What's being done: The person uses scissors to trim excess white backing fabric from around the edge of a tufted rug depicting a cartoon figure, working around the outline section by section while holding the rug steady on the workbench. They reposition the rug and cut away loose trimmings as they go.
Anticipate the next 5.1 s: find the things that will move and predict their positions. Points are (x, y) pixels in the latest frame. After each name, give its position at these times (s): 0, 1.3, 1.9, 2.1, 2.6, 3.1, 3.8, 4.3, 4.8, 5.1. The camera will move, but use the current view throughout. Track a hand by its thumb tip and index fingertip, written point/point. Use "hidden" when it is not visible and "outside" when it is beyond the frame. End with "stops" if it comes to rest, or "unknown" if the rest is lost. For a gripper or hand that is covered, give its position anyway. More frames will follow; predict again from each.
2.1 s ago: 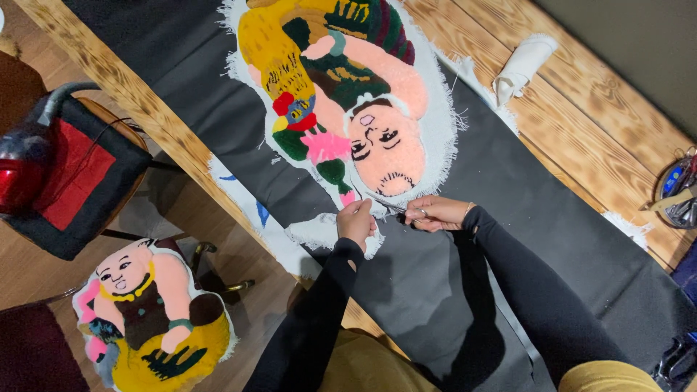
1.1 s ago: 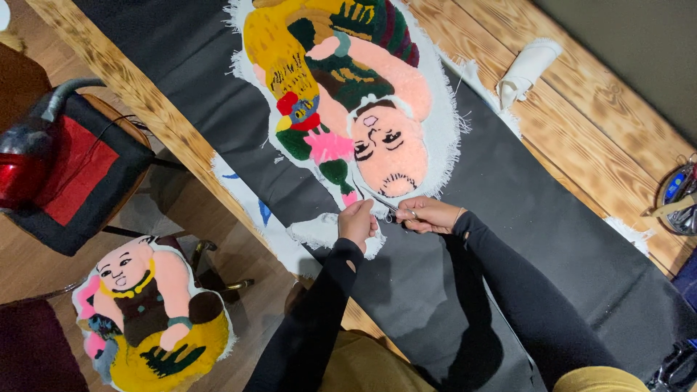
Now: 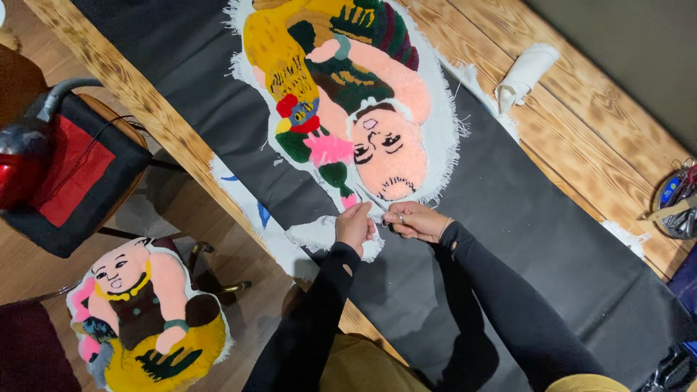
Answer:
metal scissors: (383, 209) (374, 199) (369, 193) (368, 191) (369, 193) (367, 189) (383, 185) (380, 184) (381, 187) (401, 186)
white fabric scrap: (322, 234) (322, 232) (322, 233) (322, 233) (323, 233) (322, 233) (321, 235) (321, 235) (323, 235) (349, 240)
left hand: (370, 205)/(373, 205) (368, 201)/(373, 204) (366, 200)/(372, 204) (366, 200)/(371, 203) (366, 199)/(371, 204) (365, 200)/(371, 205) (351, 194)/(359, 196) (347, 193)/(356, 196) (356, 198)/(365, 201) (345, 223)/(345, 223)
right hand: (386, 215)/(392, 223) (376, 205)/(381, 215) (375, 190)/(377, 206) (376, 192)/(381, 207) (374, 197)/(381, 209) (374, 190)/(383, 204) (393, 206)/(410, 193) (393, 199)/(400, 185) (396, 199)/(400, 188) (400, 210)/(419, 196)

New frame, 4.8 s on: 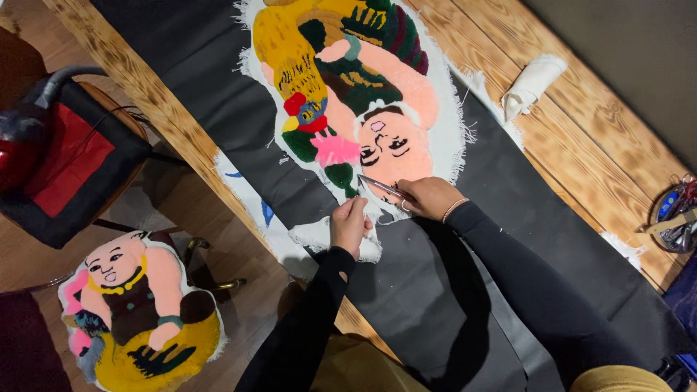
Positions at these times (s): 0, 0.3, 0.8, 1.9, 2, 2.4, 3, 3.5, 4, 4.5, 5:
metal scissors: (387, 189) (407, 190) (424, 229) (464, 159) (487, 154) (609, 79) (519, 194) (407, 233) (362, 231) (358, 227) (362, 218)
white fabric scrap: (323, 235) (349, 242) (346, 227) (431, 177) (453, 168) (567, 113) (534, 109) stops
left hand: (362, 200)/(370, 203) (350, 224)/(350, 224) (340, 234)/(332, 227) (443, 146)/(447, 156) (454, 141)/(457, 148) (417, 137)/(421, 140) (409, 168)/(404, 161) (376, 199)/(383, 192) (381, 187)/(385, 189) (397, 216)/(404, 231) (389, 215)/(389, 221)
right hand: (401, 202)/(405, 191) (406, 213)/(424, 200) (422, 255)/(445, 250) (451, 174)/(467, 172) (478, 161)/(493, 161) (586, 98)/(605, 101) (505, 207)/(506, 218) (389, 244)/(397, 255) (339, 236)/(346, 254) (334, 229)/(343, 249) (338, 216)/(344, 238)

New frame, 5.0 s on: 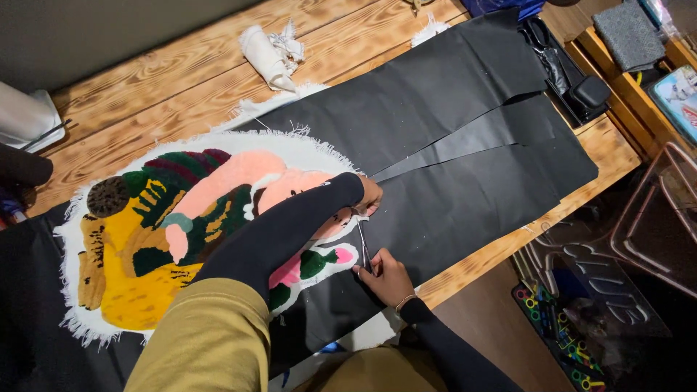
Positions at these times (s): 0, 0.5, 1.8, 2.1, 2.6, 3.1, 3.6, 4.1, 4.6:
metal scissors: (364, 246) (357, 242) (358, 233) (358, 233) (360, 230) (362, 226) stops
frayed white backing strip: (363, 216) (364, 215) (367, 212) (367, 212) (368, 211) (370, 208) (370, 195) stops
left hand: (360, 214)/(365, 215) (358, 218)/(363, 213) (364, 215)/(368, 212) (364, 215)/(368, 212) (367, 214)/(370, 212) (371, 212)/(374, 211) (375, 192)/(382, 183) (354, 197)/(357, 191) (359, 196)/(360, 193)
right hand: (355, 269)/(379, 269) (346, 260)/(364, 265) (349, 248)/(368, 254) (351, 251)/(370, 257) (355, 248)/(371, 252) (357, 242)/(372, 246) (359, 245)/(374, 248) (358, 244)/(378, 248) (360, 246)/(380, 248)

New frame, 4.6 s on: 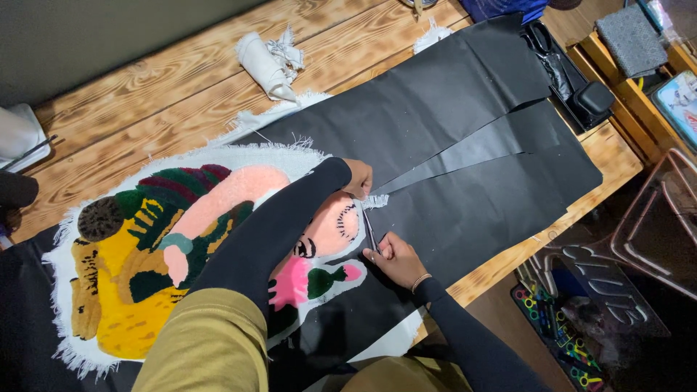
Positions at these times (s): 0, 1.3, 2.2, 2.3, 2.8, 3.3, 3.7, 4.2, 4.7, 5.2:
metal scissors: (370, 233) (367, 223) (369, 219) (369, 219) (369, 216) (365, 215) (363, 214) (357, 207) (364, 204) (363, 198)
frayed white backing strip: (375, 200) (376, 204) (373, 204) (373, 204) (371, 203) (365, 202) (364, 202) (360, 198) (354, 190) (354, 188)
left hand: (360, 200)/(361, 197) (365, 201)/(364, 198) (349, 197)/(358, 187) (351, 196)/(354, 189) (355, 196)/(357, 190) (355, 197)/(356, 191) (354, 198)/(357, 193) (352, 194)/(353, 189) (328, 191)/(334, 183) (339, 188)/(340, 179)
right hand: (365, 253)/(385, 253) (363, 240)/(383, 241) (371, 240)/(391, 234) (371, 239)/(391, 234) (371, 235)/(389, 227) (367, 233)/(386, 228) (367, 233)/(382, 227) (366, 224)/(377, 217) (377, 218)/(390, 209) (373, 211)/(383, 202)

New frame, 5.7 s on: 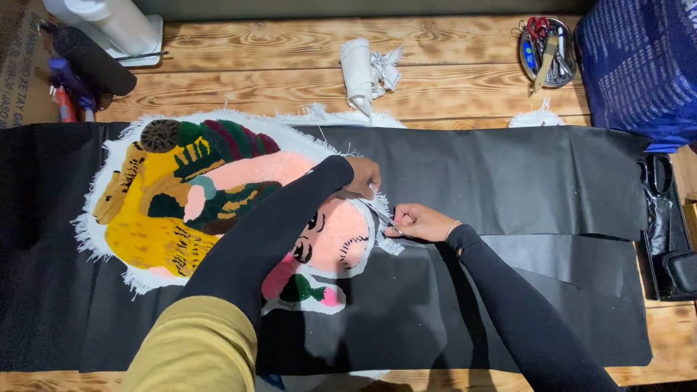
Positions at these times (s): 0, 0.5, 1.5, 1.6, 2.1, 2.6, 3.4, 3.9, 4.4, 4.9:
metal scissors: (384, 219) (381, 213) (372, 206) (371, 206) (368, 206) (367, 206) (360, 205) (360, 201) (358, 198) (354, 202)
frayed white backing strip: (381, 204) (381, 199) (378, 193) (378, 192) (379, 189) (378, 186) (376, 182) (375, 179) (374, 174) (370, 171)
left hand: (369, 199)/(373, 190) (371, 197)/(374, 189) (372, 193)/(372, 184) (371, 193)/(372, 184) (373, 191)/(373, 183) (372, 189)/(373, 182) (373, 183)/(371, 179) (372, 178)/(371, 178) (372, 172)/(369, 173) (372, 167)/(368, 170)
right hand: (387, 232)/(400, 229) (389, 228)/(403, 223) (379, 217)/(395, 211) (380, 217)/(396, 211) (376, 218)/(391, 214) (375, 218)/(388, 214) (366, 215)/(379, 213) (367, 213)/(382, 209) (363, 210)/(378, 206) (357, 215)/(373, 216)

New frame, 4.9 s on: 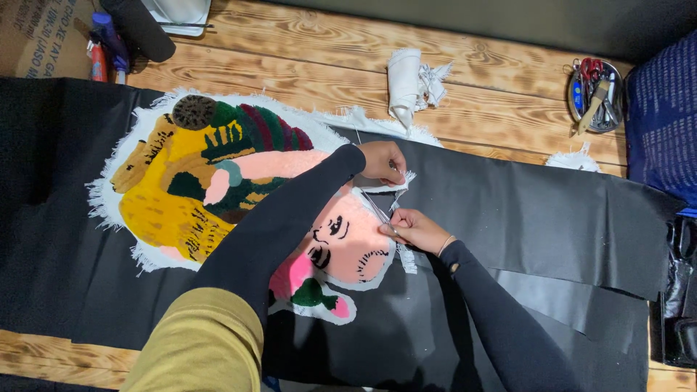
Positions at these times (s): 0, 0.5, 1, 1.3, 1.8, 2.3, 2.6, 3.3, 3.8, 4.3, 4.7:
metal scissors: (379, 213) (365, 220) (362, 216) (361, 214) (362, 213) (362, 206) (362, 206) (362, 196) (363, 194) (365, 196) (366, 201)
frayed white backing strip: (401, 185) (397, 185) (398, 185) (399, 186) (401, 184) (402, 184) (404, 182) (407, 178) (411, 173) (412, 161) (391, 170)
left hand: (404, 182)/(399, 183) (401, 180)/(394, 182) (403, 183)/(399, 181) (404, 185)/(402, 181) (406, 181)/(403, 178) (408, 182)/(406, 179) (409, 178)/(406, 175) (416, 173)/(413, 172) (419, 169)/(417, 168) (416, 151)/(422, 148) (353, 168)/(361, 154)
right hand: (381, 228)/(395, 231) (359, 239)/(381, 244) (353, 233)/(375, 242) (351, 228)/(372, 238) (354, 231)/(372, 237) (352, 222)/(375, 231) (353, 222)/(370, 229) (353, 211)/(375, 219) (356, 211)/(378, 217) (359, 209)/(377, 217) (362, 219)/(384, 221)

